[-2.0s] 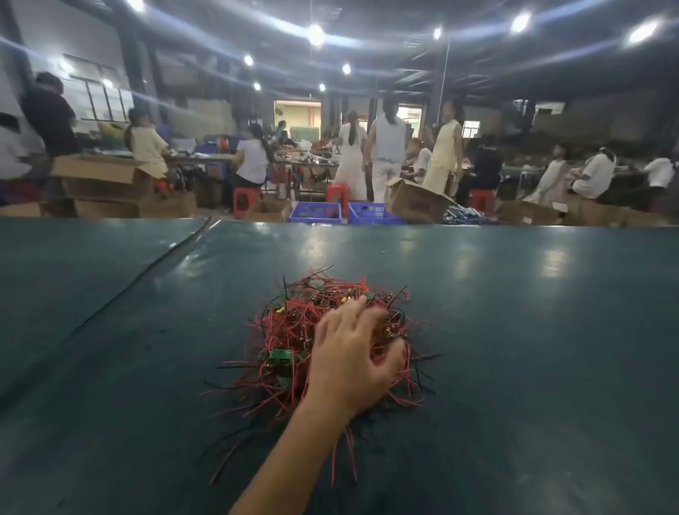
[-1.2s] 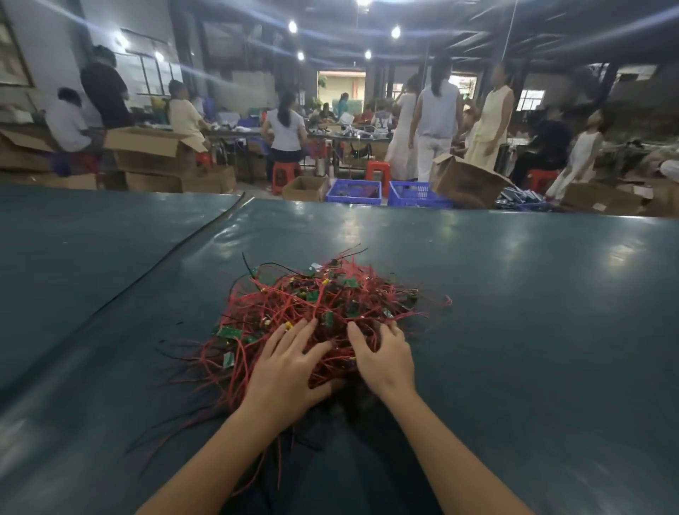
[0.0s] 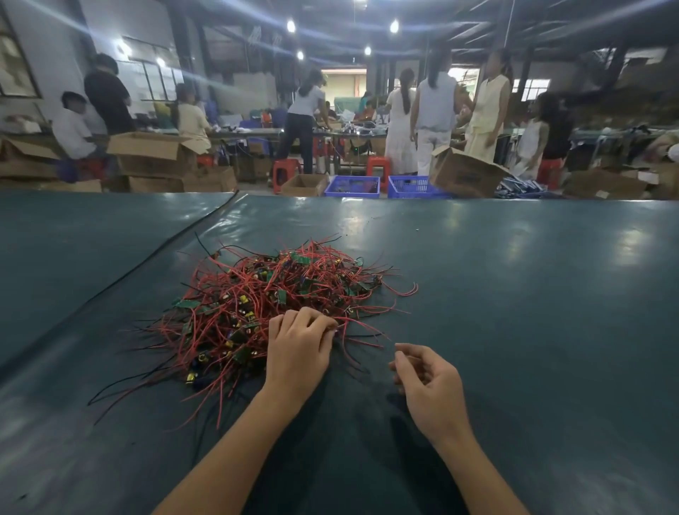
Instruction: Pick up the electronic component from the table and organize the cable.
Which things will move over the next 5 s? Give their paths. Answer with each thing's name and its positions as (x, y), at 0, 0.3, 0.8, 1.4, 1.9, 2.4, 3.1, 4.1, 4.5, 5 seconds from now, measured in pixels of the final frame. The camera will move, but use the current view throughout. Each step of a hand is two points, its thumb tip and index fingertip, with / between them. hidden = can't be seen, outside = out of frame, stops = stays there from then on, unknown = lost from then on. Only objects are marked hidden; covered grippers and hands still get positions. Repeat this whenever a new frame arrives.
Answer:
small circuit board with red and black wires: hidden (360, 342) (357, 337) (433, 335) (419, 344) (375, 378) (375, 375) (377, 372) (382, 375) (372, 368)
left hand: (329, 335)/(331, 327) (351, 357)/(361, 335) (353, 354)/(354, 320) (375, 374)/(372, 364) (355, 350)/(348, 324) (354, 353)/(365, 361) (377, 375)/(380, 366) (375, 369)/(381, 367) (381, 374)/(386, 370) (378, 369)/(382, 361)
right hand: (396, 355)/(392, 350) (386, 358)/(383, 353) (380, 361)/(377, 356) (437, 336)/(440, 322) (411, 350)/(415, 336) (381, 359)/(375, 371) (386, 356)/(373, 371) (452, 337)/(445, 341) (462, 344)/(463, 336) (375, 358)/(361, 371)

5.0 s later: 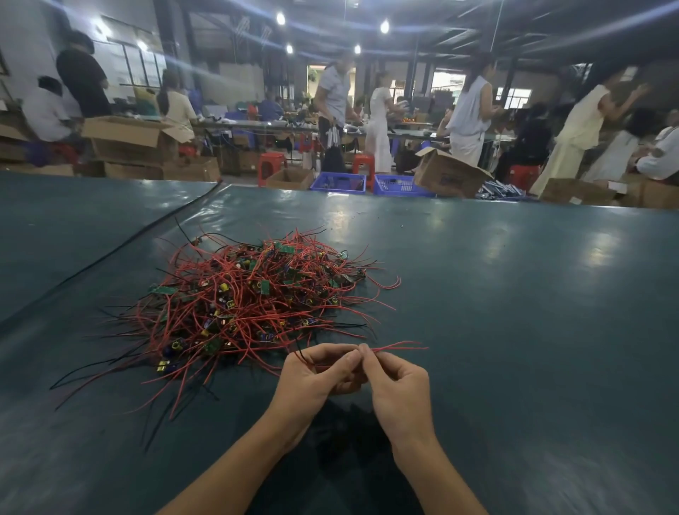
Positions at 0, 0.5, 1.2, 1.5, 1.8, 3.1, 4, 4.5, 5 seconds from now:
small circuit board with red and black wires: (355, 355) (367, 359) (351, 347) (312, 328) (346, 355) (360, 357) (358, 358) (365, 367) (343, 352)
left hand: (361, 355)/(365, 348) (368, 359)/(372, 356) (351, 346)/(352, 340) (307, 322)/(324, 320) (349, 338)/(359, 333) (359, 346)/(361, 381) (365, 349)/(363, 382) (366, 356)/(360, 387) (350, 346)/(344, 373)
right hand: (358, 345)/(344, 357) (423, 327)/(420, 329) (442, 326)/(441, 327) (444, 317)/(412, 324) (363, 341)/(350, 367) (369, 340)/(356, 352) (357, 339)/(344, 359) (432, 322)/(422, 332) (362, 339)/(370, 386)

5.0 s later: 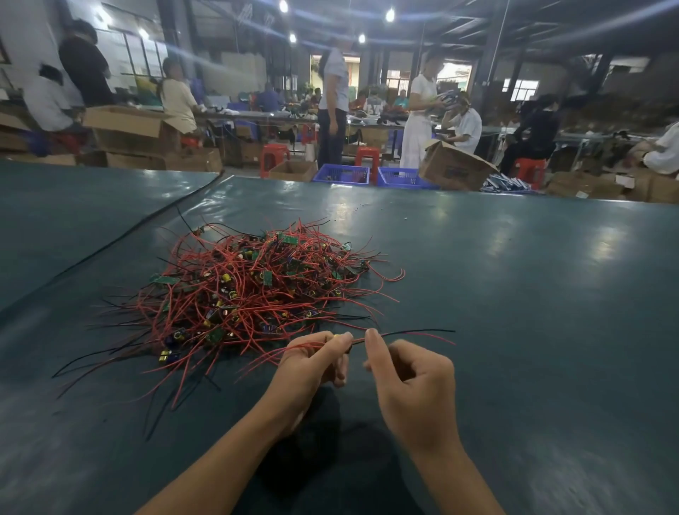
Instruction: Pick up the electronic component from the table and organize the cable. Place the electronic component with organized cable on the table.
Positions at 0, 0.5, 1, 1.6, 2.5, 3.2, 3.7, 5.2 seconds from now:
small circuit board with red and black wires: (347, 344) (379, 329) (467, 352) stops
small circuit board with red and black wires: hidden hidden hidden (314, 319) (366, 347) (363, 349) (362, 359) (362, 356)
left hand: (354, 338)/(347, 366) (354, 333)/(355, 360) (342, 345)/(339, 343) (333, 334)/(333, 331) (357, 339)/(362, 339) (360, 347)/(360, 342) (364, 342)/(361, 351) (365, 343)/(368, 365)
right hand: (366, 332)/(374, 378) (377, 344)/(379, 323) (454, 350)/(474, 328) (361, 353)/(364, 341) (412, 321)/(392, 322) (370, 338)/(357, 352) (369, 337)/(354, 352) (434, 323)/(430, 330)

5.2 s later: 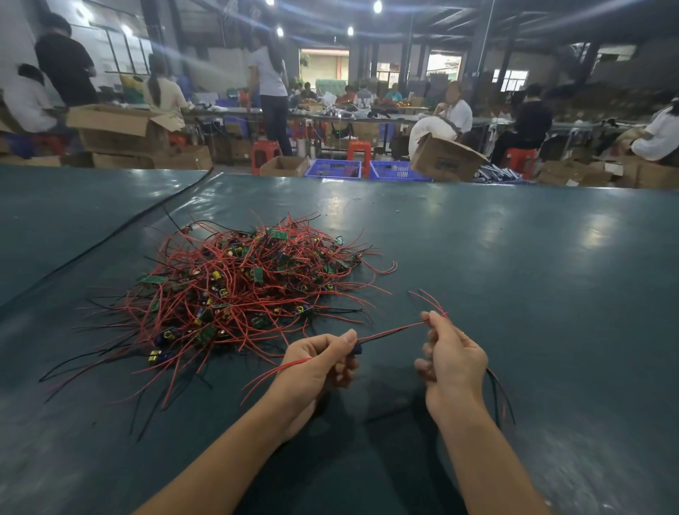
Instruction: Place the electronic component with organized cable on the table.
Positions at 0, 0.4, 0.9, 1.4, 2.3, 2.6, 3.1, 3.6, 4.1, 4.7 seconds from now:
small circuit board with red and black wires: (354, 347) (354, 345) (364, 356) (325, 321) (352, 337) (371, 334) (348, 346) (345, 344) (369, 350) (353, 350)
left hand: (357, 334)/(360, 356) (361, 338)/(359, 356) (370, 345)/(366, 369) (335, 324)/(342, 326) (347, 323)/(364, 357) (383, 346)/(371, 375) (353, 330)/(353, 367) (349, 326)/(350, 368) (376, 334)/(370, 382) (383, 351)/(374, 361)
right hand: (425, 312)/(422, 319) (355, 326)/(345, 340) (437, 314)/(430, 319) (462, 299)/(425, 312) (354, 330)/(348, 340) (376, 320)/(366, 330) (357, 329)/(350, 345) (414, 307)/(406, 321) (396, 316)/(389, 324) (350, 324)/(351, 361)

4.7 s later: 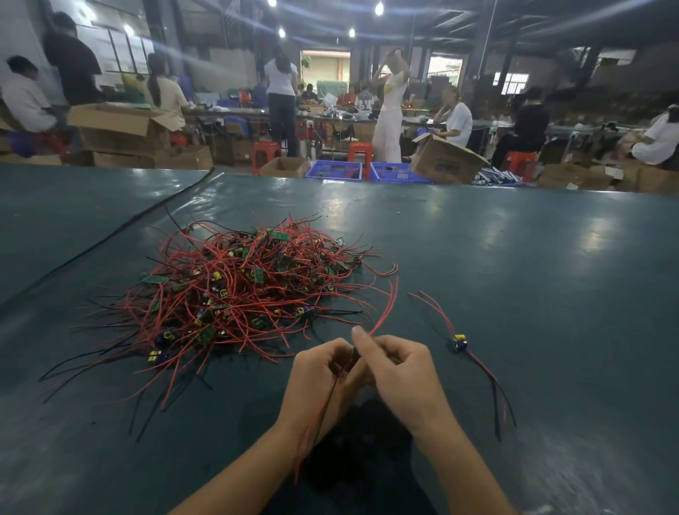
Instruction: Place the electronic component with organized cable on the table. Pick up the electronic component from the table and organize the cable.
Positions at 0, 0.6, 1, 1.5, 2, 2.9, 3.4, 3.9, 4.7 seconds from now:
small circuit board with red and black wires: (353, 353) (448, 321) (453, 345) (442, 344) (451, 340) stops
small circuit board with red and black wires: hidden (302, 312) (302, 312) (314, 331) (349, 324) (324, 310) (356, 321) (364, 342) (349, 341)
left hand: (384, 354)/(374, 364) (346, 349)/(349, 345) (313, 338)/(306, 317) (308, 335)/(306, 323) (335, 334)/(339, 314) (318, 320)/(317, 290) (338, 341)/(349, 305) (348, 350)/(361, 332) (348, 332)/(355, 363)
right hand: (350, 327)/(351, 363) (447, 295)/(441, 305) (434, 327)/(452, 318) (406, 337)/(412, 326) (399, 310)/(363, 337) (392, 324)/(363, 339) (350, 332)/(334, 354) (367, 329)/(356, 332) (349, 326)/(334, 327)

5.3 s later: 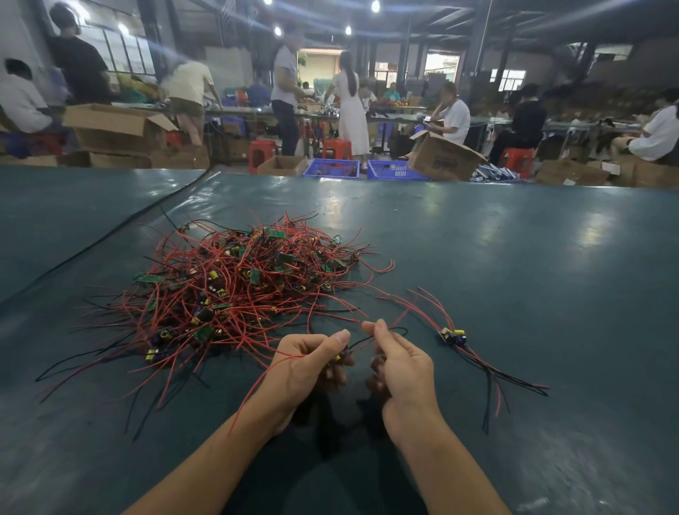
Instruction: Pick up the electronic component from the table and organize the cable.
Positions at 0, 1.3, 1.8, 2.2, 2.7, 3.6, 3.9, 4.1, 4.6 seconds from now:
small circuit board with red and black wires: (342, 354) (351, 357) (343, 353) (327, 322) (326, 328) (350, 339) (344, 334) (345, 338) (350, 339)
left hand: (352, 330)/(353, 366) (355, 335)/(363, 367) (351, 330)/(358, 362) (336, 322)/(344, 334) (319, 313)/(340, 338) (365, 344)/(359, 359) (346, 326)/(352, 356) (344, 326)/(334, 360) (351, 328)/(361, 351)
right hand: (372, 319)/(357, 324) (418, 311)/(416, 314) (419, 301)/(416, 306) (420, 302)/(413, 308) (416, 294)/(376, 312) (355, 328)/(349, 343) (349, 329)/(348, 327) (351, 326)/(341, 331) (353, 329)/(338, 338)

